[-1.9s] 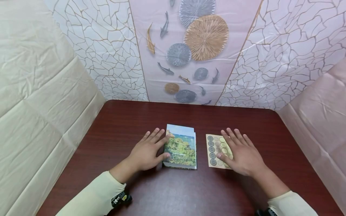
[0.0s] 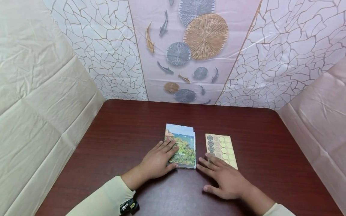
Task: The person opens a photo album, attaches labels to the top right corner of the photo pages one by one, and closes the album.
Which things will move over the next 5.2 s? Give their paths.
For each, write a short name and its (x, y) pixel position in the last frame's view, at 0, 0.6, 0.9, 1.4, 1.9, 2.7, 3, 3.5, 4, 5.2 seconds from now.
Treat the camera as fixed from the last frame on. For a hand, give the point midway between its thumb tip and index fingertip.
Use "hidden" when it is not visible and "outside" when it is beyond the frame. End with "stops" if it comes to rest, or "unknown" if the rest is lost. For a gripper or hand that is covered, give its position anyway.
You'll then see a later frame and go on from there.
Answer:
left hand: (182, 155) (182, 154) (182, 154) (182, 154) (179, 150) (166, 143) (162, 143) (175, 149) (175, 153) (168, 146)
right hand: (203, 174) (201, 178) (200, 178) (200, 179) (201, 179) (201, 179) (201, 179) (201, 178) (201, 178) (189, 169)

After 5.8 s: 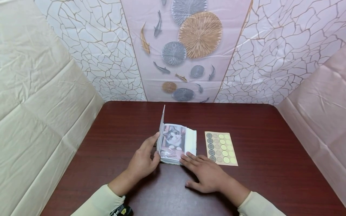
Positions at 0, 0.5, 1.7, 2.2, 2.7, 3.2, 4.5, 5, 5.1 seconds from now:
photo album with landscape cover: (175, 144) (169, 142) (166, 143) (164, 143) (163, 144) stops
left hand: (162, 142) (147, 139) (144, 149) (177, 137) (180, 140) (178, 140) (180, 140) (178, 137) (178, 137)

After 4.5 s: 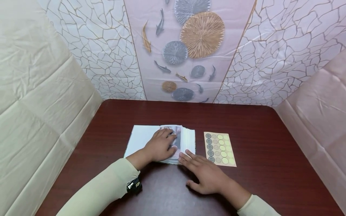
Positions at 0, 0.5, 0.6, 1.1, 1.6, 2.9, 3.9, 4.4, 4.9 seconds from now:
left hand: (179, 140) (178, 137) (178, 137) (184, 141) (193, 150) (208, 164) (209, 161) stops
right hand: (186, 169) (190, 166) (191, 165) (197, 162) (205, 161) (219, 156) (222, 152) stops

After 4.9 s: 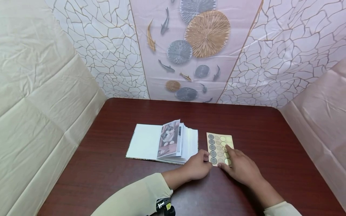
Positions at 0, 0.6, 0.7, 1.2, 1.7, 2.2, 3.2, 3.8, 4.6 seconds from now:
right hand: (226, 153) (226, 153) (226, 153) (225, 154) (224, 157) (221, 162) stops

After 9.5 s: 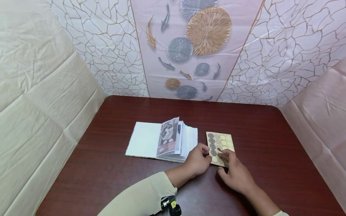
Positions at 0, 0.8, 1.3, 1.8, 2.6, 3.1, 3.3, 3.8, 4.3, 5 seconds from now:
round gray sticker label: (220, 150) (218, 152) (217, 154) (219, 155) (218, 154) (215, 149) (213, 147) (207, 141) (203, 138) (197, 135)
left hand: (213, 153) (215, 155) (193, 142) (181, 142) (185, 150) (185, 153) unknown
right hand: (225, 159) (223, 159) (223, 157) (223, 158) (224, 157) (221, 151) (219, 147) (213, 140) (209, 137) (204, 135)

